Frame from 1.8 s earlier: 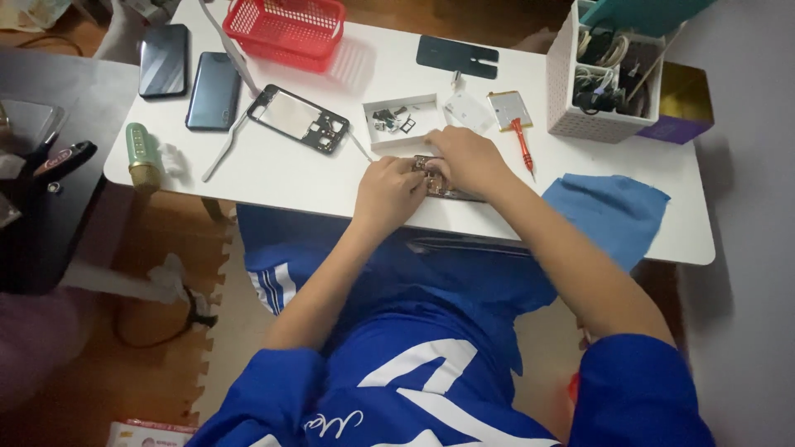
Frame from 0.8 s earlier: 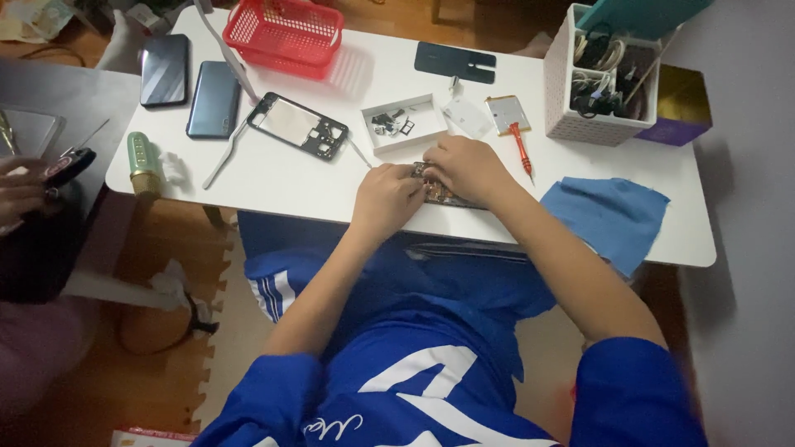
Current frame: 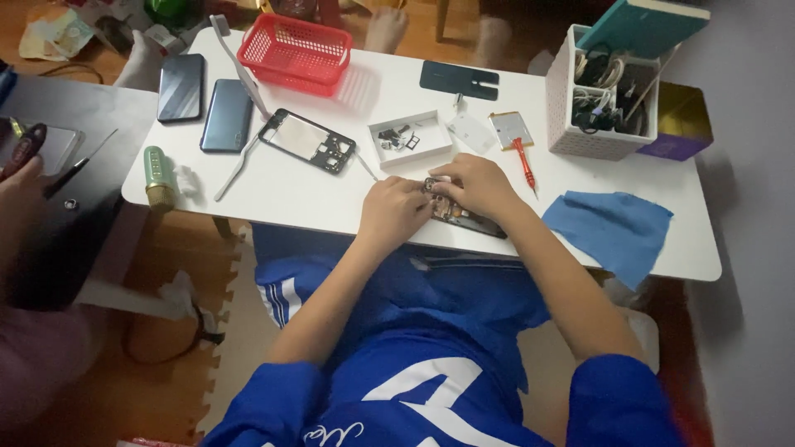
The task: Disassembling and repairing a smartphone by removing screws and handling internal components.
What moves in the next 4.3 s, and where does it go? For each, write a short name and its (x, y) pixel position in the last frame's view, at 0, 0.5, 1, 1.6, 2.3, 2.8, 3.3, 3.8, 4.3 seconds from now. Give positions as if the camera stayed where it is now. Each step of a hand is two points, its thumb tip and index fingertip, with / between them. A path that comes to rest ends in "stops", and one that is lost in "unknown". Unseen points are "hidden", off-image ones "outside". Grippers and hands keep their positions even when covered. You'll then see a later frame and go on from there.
left hand: (427, 204)/(426, 201) (426, 205)/(425, 202) (426, 206)/(427, 199) (427, 201)/(429, 191) (415, 202)/(422, 200) (407, 202)/(419, 195) (408, 204)/(424, 192) (422, 201)/(428, 200) (432, 200)/(435, 200)
right hand: (436, 185)/(432, 173) (440, 191)/(435, 172) (443, 182)/(441, 165) (462, 187)/(450, 175) (504, 188)/(493, 182) (505, 188)/(491, 183) (503, 189)/(490, 186) stops

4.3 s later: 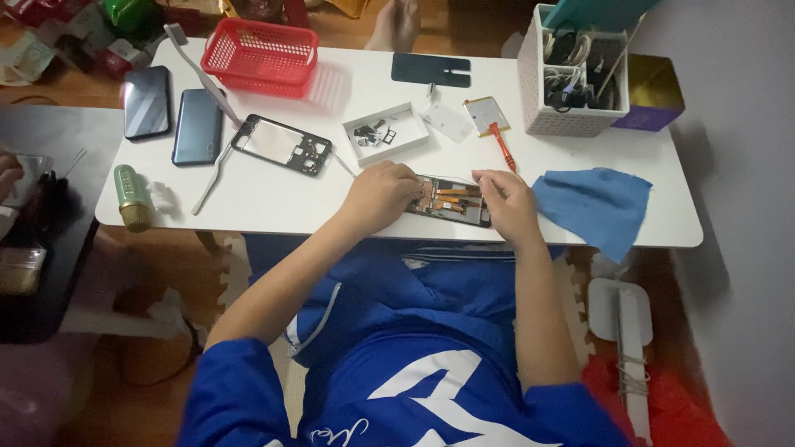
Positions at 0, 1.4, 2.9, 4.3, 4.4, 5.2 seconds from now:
left hand: (416, 193)/(419, 192) (422, 182)/(422, 170) (425, 182)/(415, 169) (445, 213)/(425, 197) (443, 211)/(424, 193) (441, 211)/(434, 190)
right hand: (481, 179)/(471, 175) (479, 179)/(471, 175) (478, 182)/(470, 177) (443, 225)/(456, 177) stops

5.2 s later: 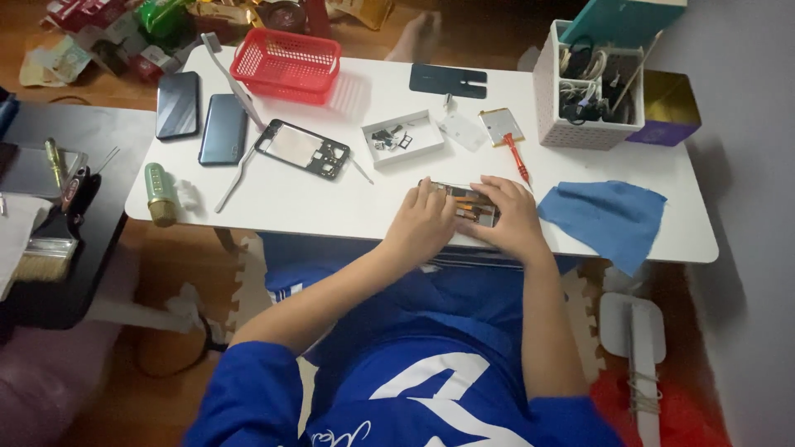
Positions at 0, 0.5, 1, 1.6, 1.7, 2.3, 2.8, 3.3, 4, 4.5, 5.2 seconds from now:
left hand: (453, 219)/(447, 198) (454, 211)/(444, 196) (453, 210)/(446, 198) (450, 211)/(447, 196) (450, 211)/(448, 198) (451, 211)/(448, 198) (446, 206)/(445, 195) (449, 206)/(442, 195) (447, 204)/(443, 195) (411, 172)/(417, 159) (388, 133)/(395, 125)

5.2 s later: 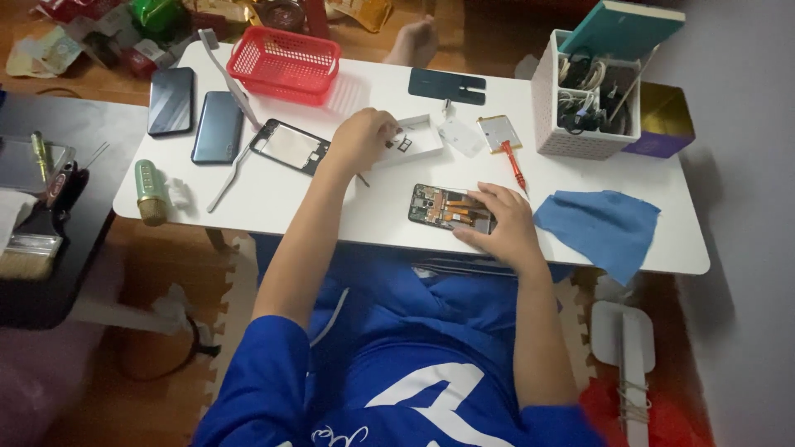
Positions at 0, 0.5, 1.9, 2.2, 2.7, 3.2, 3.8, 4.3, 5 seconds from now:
left hand: (385, 136)/(392, 128) (384, 126)/(394, 119) (384, 147)/(387, 132) (383, 149)/(387, 137) (379, 126)/(381, 120) (379, 119)/(388, 114) (397, 121)/(397, 121) (390, 118)/(393, 111) (386, 117)/(381, 123)

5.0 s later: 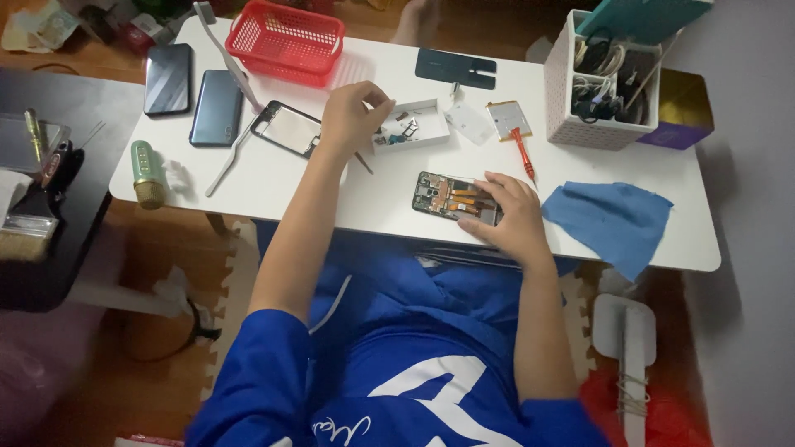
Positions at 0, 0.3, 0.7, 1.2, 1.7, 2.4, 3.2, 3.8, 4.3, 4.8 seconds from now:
left hand: (391, 101)/(387, 107) (380, 97)/(372, 103) (371, 101)/(365, 106) (371, 103)/(363, 99) (394, 116)/(398, 111) (397, 120)/(408, 120) (398, 123)/(399, 119) (400, 126)/(404, 120) (398, 110)/(404, 107) (426, 116)/(430, 107)

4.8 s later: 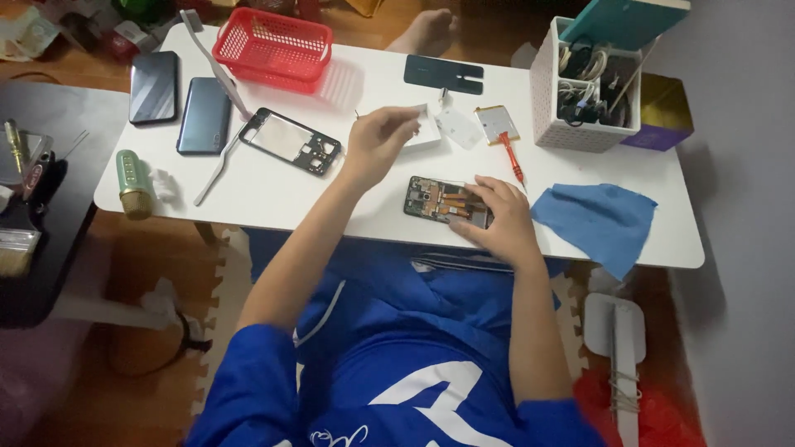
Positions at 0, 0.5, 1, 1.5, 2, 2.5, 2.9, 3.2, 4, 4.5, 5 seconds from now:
left hand: (415, 123)/(418, 114) (410, 172)/(405, 164) (419, 185)/(422, 176) (422, 181)/(424, 182) (426, 184)/(426, 181) (422, 178)/(424, 172) (421, 179)/(423, 173) (421, 178)/(424, 174) (367, 121)/(363, 120) (366, 142)/(367, 140) (360, 112)/(362, 114)

